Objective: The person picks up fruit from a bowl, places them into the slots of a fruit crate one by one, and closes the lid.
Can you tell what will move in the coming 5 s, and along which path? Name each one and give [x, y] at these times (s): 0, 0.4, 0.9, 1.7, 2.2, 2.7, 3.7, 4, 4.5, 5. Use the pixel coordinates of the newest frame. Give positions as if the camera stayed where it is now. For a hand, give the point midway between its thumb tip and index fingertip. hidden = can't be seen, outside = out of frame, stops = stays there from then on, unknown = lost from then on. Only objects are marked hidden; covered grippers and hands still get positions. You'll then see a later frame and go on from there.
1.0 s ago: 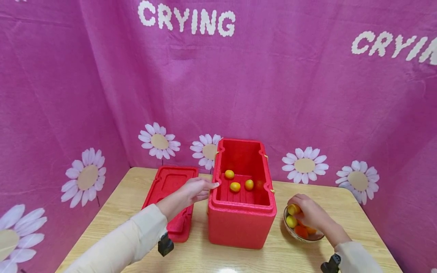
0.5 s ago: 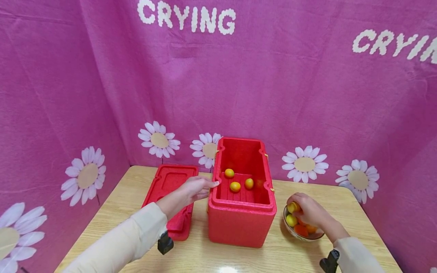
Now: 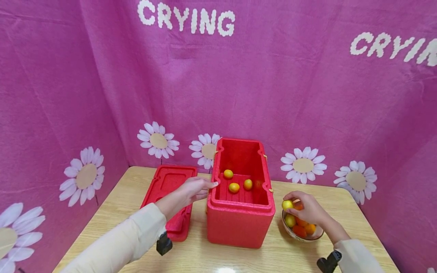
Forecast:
small yellow fruit: [287, 206] [284, 203] [281, 197] [278, 181] [278, 173] [272, 168] [250, 156] [242, 151] [233, 151] [234, 159]
right hand: [285, 203] [282, 200] [278, 194] [276, 179] [276, 171] [271, 167] [251, 154] [244, 148] [236, 147] [235, 156]

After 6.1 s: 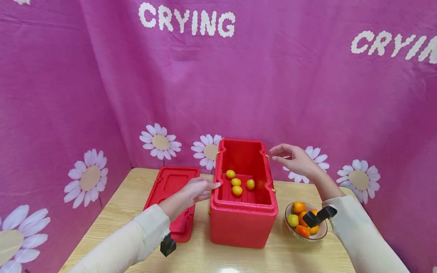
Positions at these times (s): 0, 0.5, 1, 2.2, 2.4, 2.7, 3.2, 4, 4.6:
red and yellow mottled fruit: [315, 214] [315, 214] [315, 214] [314, 215] [315, 214] [314, 211] [310, 205] [300, 198] [291, 182]
right hand: [272, 155] [295, 177] [304, 195] [311, 213] [311, 212] [311, 209] [306, 203] [297, 195] [288, 180]

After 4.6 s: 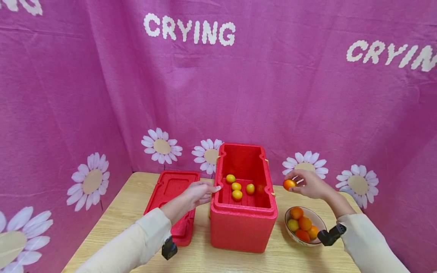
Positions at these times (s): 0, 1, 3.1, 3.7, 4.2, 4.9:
red and yellow mottled fruit: [290, 184] [266, 162] [225, 183] stops
right hand: [287, 184] [265, 162] [244, 150] [259, 152] [281, 170] [296, 198]

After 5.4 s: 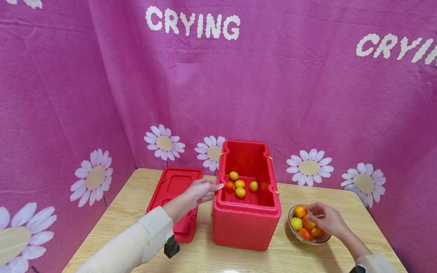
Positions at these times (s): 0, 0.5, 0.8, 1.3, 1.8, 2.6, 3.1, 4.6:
round orange fruit: [308, 221] [309, 221] [310, 221] [312, 218] [312, 211] [303, 200] [298, 192] [278, 166]
right hand: [305, 210] [306, 214] [306, 217] [307, 214] [307, 209] [299, 197] [294, 190] [277, 164]

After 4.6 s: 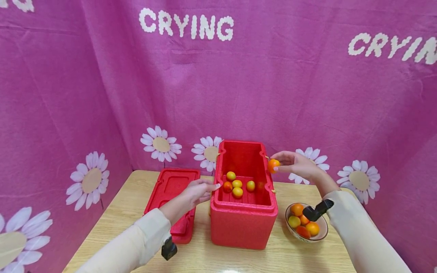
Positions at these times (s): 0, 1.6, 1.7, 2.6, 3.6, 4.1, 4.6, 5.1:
round orange fruit: [274, 165] [242, 151] [241, 153] [238, 176] stops
right hand: [273, 163] [242, 148] [242, 151] [242, 152] [276, 172] [291, 197] [296, 213] [297, 223]

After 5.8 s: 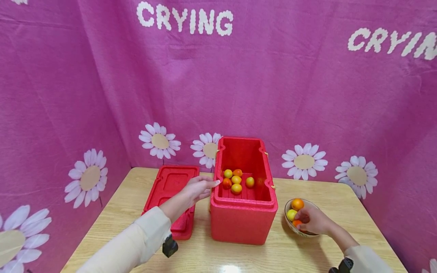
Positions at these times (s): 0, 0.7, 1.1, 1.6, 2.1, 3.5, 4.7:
oval red-orange fruit: [298, 224] [297, 222] [298, 221] [297, 220] [296, 213] [291, 184] [271, 162]
right hand: [296, 221] [296, 217] [296, 218] [295, 215] [293, 210] [288, 182] [270, 162]

